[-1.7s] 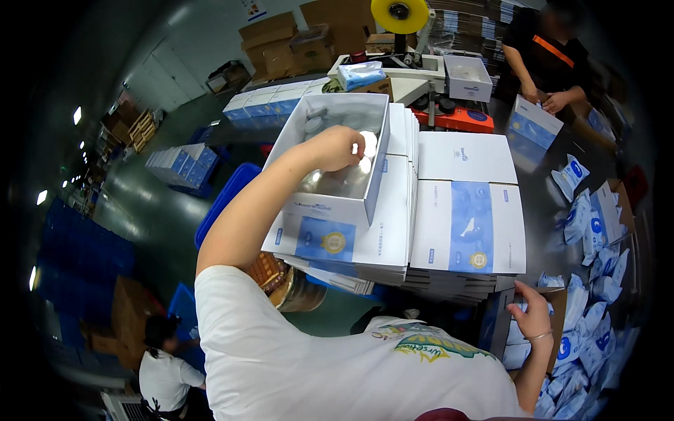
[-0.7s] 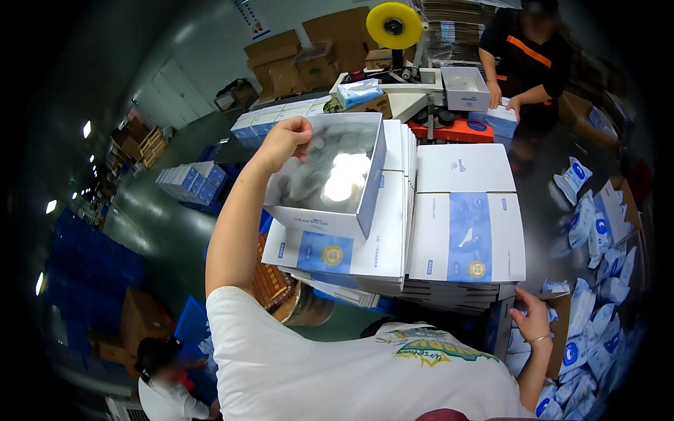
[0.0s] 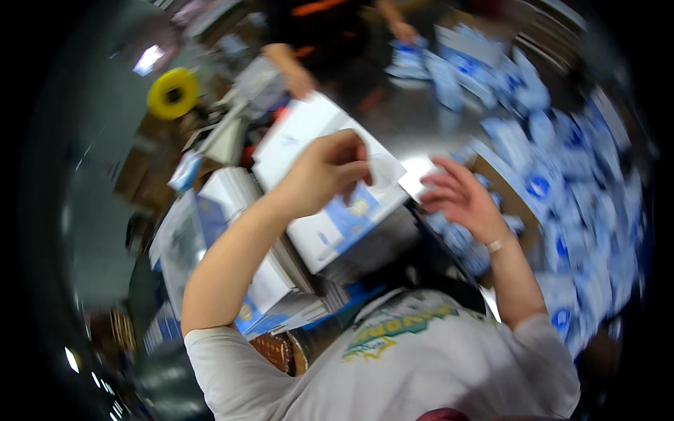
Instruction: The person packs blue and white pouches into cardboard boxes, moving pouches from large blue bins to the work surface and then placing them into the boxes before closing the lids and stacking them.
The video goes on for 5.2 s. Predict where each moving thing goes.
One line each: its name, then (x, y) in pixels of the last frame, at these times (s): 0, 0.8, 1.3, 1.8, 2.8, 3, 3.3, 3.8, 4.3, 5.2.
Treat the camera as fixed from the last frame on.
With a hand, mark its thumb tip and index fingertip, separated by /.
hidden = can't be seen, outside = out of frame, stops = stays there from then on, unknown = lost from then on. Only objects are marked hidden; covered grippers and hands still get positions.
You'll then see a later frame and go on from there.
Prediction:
white and blue cardboard box: (479, 219) (479, 219) (476, 229) (414, 117) (374, 79) stops
blue and white wipes pouch: hidden hidden hidden hidden (471, 219) (471, 219) (471, 219) (471, 219) (471, 219) (446, 218)
left hand: (370, 167)/(365, 164) (476, 208)/(485, 199) (444, 240)/(437, 249) (329, 223)/(312, 194) (492, 255)/(505, 243) (504, 317)/(519, 311) (462, 292)/(467, 287) (466, 271)/(466, 267) (477, 339)/(476, 337) (424, 257)/(424, 247)
right hand: (444, 209)/(438, 172) (521, 247)/(534, 233) (499, 287)/(506, 266) (443, 154)/(447, 143) (441, 295)/(441, 293) (452, 320)/(453, 317) (470, 311)/(470, 308) (481, 317)/(483, 311) (437, 364)/(440, 359) (436, 205)/(444, 191)

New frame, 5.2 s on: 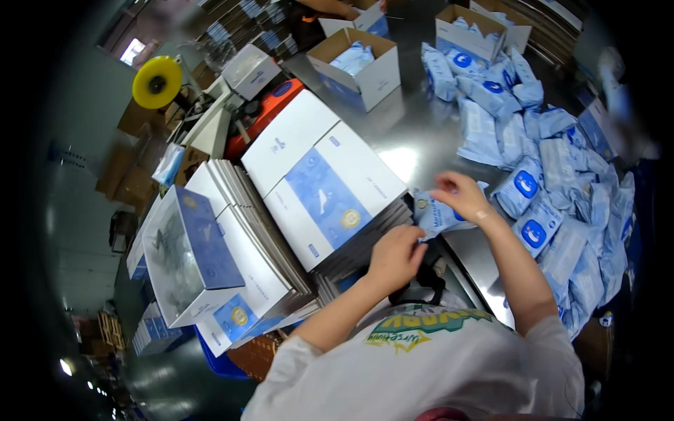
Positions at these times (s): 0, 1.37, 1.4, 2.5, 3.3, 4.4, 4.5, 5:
white and blue cardboard box: (321, 181) (561, 232) (562, 230) (520, 228) (485, 220) (482, 208) (485, 206) (468, 224)
blue and white wipes pouch: (442, 210) (516, 108) (516, 108) (516, 108) (516, 108) (516, 108) (516, 108) (525, 118)
left hand: (425, 250)/(425, 239) (485, 103)/(469, 89) (486, 98)/(472, 86) (488, 267)/(513, 259) (445, 195)/(451, 158) (491, 265)/(495, 252) (495, 265)/(489, 257) (512, 134)/(517, 99)
right hand: (433, 197)/(440, 183) (582, 330)/(582, 330) (580, 324)/(580, 324) (470, 275)/(474, 253) (514, 190)/(529, 162) (507, 249)/(515, 239) (500, 243)/(518, 233) (488, 265)/(512, 247)

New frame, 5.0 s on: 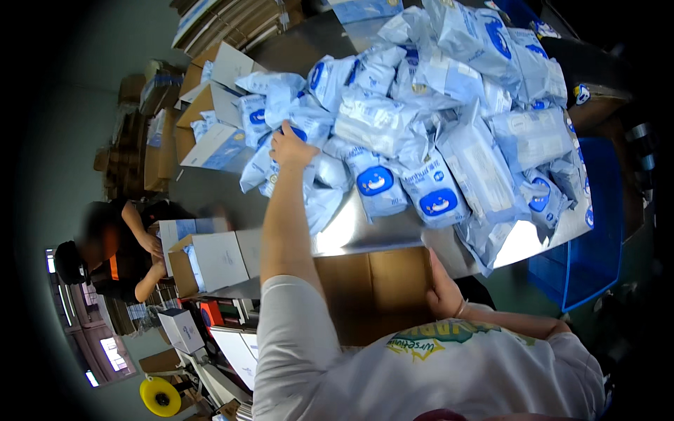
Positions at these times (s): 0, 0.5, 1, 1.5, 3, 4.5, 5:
white and blue cardboard box: (374, 295) (350, 294) (360, 282) (360, 282) (350, 283) (322, 265) (316, 268)
blue and white wipes pouch: (303, 132) (368, 315) (344, 255) stops
blue and white wipes pouch: (376, 184) (376, 184) (376, 184) (379, 183) (279, 271) stops
blue and white wipes pouch: (479, 172) (479, 172) (479, 172) (475, 152) (347, 279) (313, 255) (313, 255)
left hand: (318, 151)/(283, 122) (359, 326)/(351, 291) (380, 254)/(378, 252) (382, 179)/(347, 160) (341, 313)/(334, 304) outside outside
right hand: (431, 288)/(431, 249) (409, 272)/(413, 237) (454, 236)/(469, 201) (473, 195)/(495, 147) (363, 304)/(341, 285) (290, 258)/(274, 248) (300, 269)/(289, 262)

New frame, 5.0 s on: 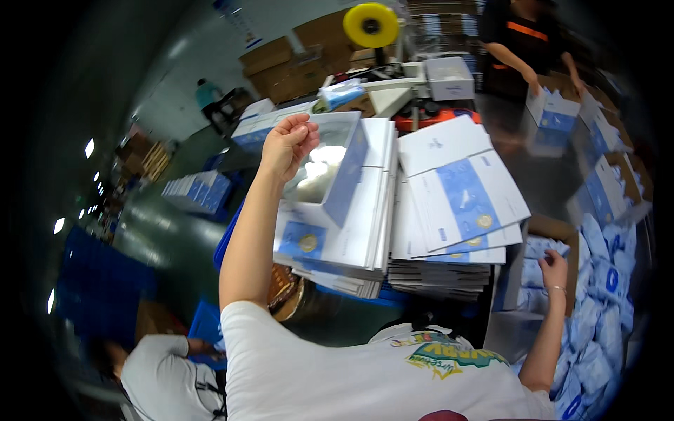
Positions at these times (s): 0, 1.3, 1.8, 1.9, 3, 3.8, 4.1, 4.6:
white and blue cardboard box: (539, 276) (550, 268) (555, 265) (558, 258) (547, 198) (543, 190) (544, 142) (544, 142)
white and blue cardboard box: (461, 181) (469, 188) (465, 182) (471, 168) (469, 186) (469, 186) (462, 195) (464, 197)
blue and white wipes pouch: (535, 274) (535, 274) (535, 274) (535, 274) (542, 194) (541, 144) stops
left hand: (309, 125)/(312, 117) (507, 227)/(491, 210) (489, 215)/(484, 206) (486, 199)/(486, 185) (545, 213)/(549, 201) (517, 230)/(520, 193) (500, 249)/(506, 213) (511, 263)/(520, 241)
right hand: (540, 261)/(546, 252) (521, 316)/(531, 311) (527, 335)/(539, 322) (530, 327)/(541, 314) (519, 262)/(527, 251) (530, 237)/(537, 232) (544, 193)/(546, 187) (556, 260)/(555, 250)

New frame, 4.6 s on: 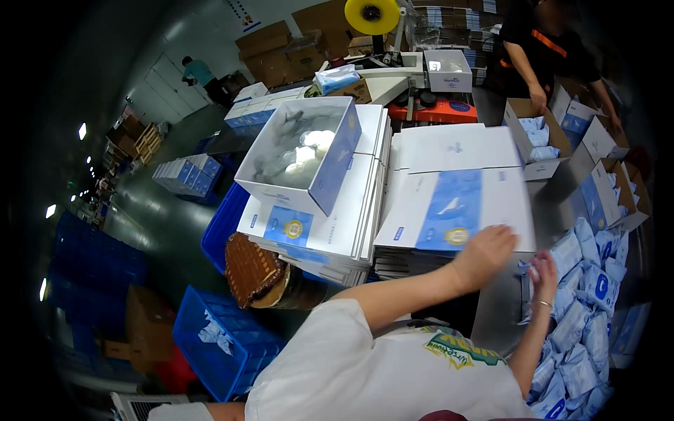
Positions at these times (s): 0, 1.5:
white and blue cardboard box: (458, 189) (503, 318)
left hand: (502, 262)/(513, 240) (522, 299)/(532, 238)
right hand: (547, 262)/(547, 251) (461, 375)/(481, 368)

